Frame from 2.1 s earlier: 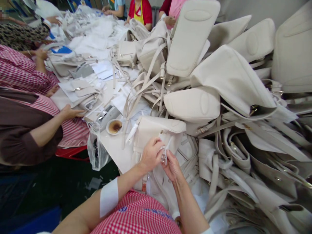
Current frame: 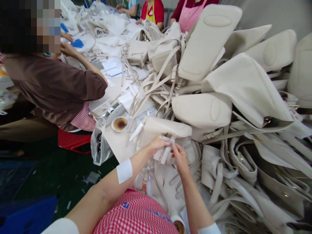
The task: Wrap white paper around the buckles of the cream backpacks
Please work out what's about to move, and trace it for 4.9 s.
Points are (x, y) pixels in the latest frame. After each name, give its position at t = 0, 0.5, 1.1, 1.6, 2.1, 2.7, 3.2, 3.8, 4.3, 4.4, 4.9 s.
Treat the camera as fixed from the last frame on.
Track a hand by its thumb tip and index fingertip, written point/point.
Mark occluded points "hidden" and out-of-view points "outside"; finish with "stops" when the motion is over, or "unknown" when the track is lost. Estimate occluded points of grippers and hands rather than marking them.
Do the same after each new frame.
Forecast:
buckle strap with white paper wrap: (165, 151) (168, 141) (167, 145) (162, 148) (163, 146) (162, 149) (160, 150) stops
left hand: (174, 145)/(171, 146) (167, 142)/(168, 144) (166, 148)/(168, 142) (169, 144)/(167, 147) (168, 143)/(168, 144) (167, 147)/(168, 149) (165, 149)/(165, 150) (166, 151)/(166, 153) (166, 152)/(165, 153) (167, 152)/(166, 152) (167, 150)/(163, 151)
right hand: (172, 144)/(168, 146) (169, 140)/(169, 143) (167, 140)/(167, 145) (168, 139)/(168, 143) (161, 188)/(163, 180) (144, 188)/(149, 179) outside/(193, 230) outside outside outside (180, 224)/(184, 224)

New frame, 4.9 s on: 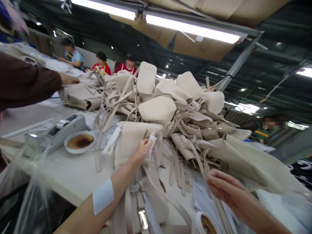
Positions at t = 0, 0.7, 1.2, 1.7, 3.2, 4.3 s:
left hand: (157, 139)/(153, 143) (155, 138)/(153, 145) (151, 137)/(152, 146) (151, 139)/(151, 148) (155, 147)/(154, 146) (153, 148)/(156, 151)
right hand: (210, 180)/(211, 186) (153, 140)/(158, 144) (150, 143)/(153, 149) (150, 143)/(152, 147) (149, 141)/(147, 136) (149, 151)/(148, 148)

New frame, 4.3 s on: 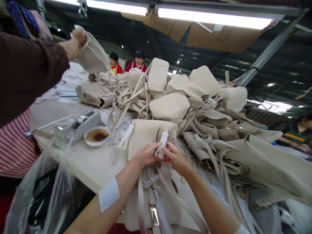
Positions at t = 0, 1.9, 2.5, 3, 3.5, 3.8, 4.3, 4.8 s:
left hand: (165, 145)/(168, 148) (169, 151)/(164, 153) (166, 151)/(163, 154) (166, 157)/(166, 156) (165, 160)/(166, 159) (162, 150)/(162, 157) (164, 150)/(166, 153) (161, 149)/(153, 143)
right hand: (161, 147)/(160, 145) (290, 221)/(292, 230) outside (166, 156)/(170, 163) (162, 156)/(167, 162) (160, 156)/(165, 162) (160, 156)/(166, 160) (159, 158)/(159, 156)

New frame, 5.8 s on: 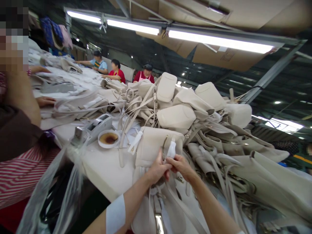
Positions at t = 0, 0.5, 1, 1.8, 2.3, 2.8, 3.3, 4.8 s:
cream backpack: (157, 179) (158, 173) stops
buckle strap with white paper wrap: (136, 142) (139, 135) (137, 143) (139, 142) (138, 145) (137, 147) (136, 147) (135, 148)
left hand: (174, 165)/(163, 151) (140, 141)/(143, 140) (136, 139)/(136, 145) (139, 142)/(138, 143) (139, 145)/(135, 146) (138, 146)/(137, 148) (140, 147)/(137, 149) (139, 146)/(139, 147)
right hand: (165, 158)/(168, 163) (183, 158)/(183, 161) (160, 159)/(157, 161) (138, 141)/(138, 144) (139, 146)/(139, 147) (137, 148)/(137, 149) (136, 152)/(137, 154) (134, 148)/(136, 150)

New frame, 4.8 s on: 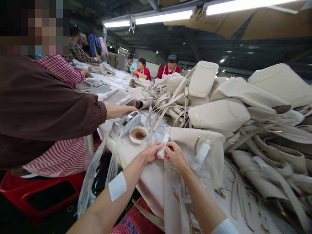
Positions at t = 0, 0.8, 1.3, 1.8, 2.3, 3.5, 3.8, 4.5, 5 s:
buckle strap with white paper wrap: (163, 146) (164, 143) (165, 144) (169, 142) (169, 141) (170, 144) (169, 144) (168, 144) (167, 146)
left hand: (169, 145)/(169, 145) (169, 144)/(165, 146) (171, 150)/(167, 152) (169, 151)/(166, 151) (169, 150)/(167, 152) (168, 155)/(168, 152) (168, 155)/(169, 152) (168, 148)/(166, 154) (167, 147)/(168, 153)
right hand: (163, 146)/(166, 148) (165, 148)/(166, 147) (163, 140)/(167, 145) outside outside (175, 158)/(179, 166) (171, 154)/(175, 160) (169, 152)/(176, 160) (165, 154)/(166, 159)

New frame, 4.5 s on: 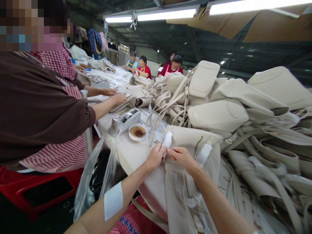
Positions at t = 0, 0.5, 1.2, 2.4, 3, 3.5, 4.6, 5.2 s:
buckle strap with white paper wrap: (167, 142) (166, 144) (165, 144) (173, 145) (172, 146) stops
left hand: (167, 146)/(165, 152) (167, 145)/(167, 151) (167, 145)/(168, 149) (162, 147)/(165, 153) (163, 151)/(167, 157) (164, 153)/(162, 153) (168, 148)/(165, 156) (159, 143)/(161, 148)
right hand: (168, 150)/(174, 158) (164, 152)/(165, 156) (169, 150)/(170, 150) (170, 144)/(173, 149) (170, 145)/(172, 149) (168, 146)/(170, 149) (167, 142)/(170, 148) (168, 145)/(170, 150)

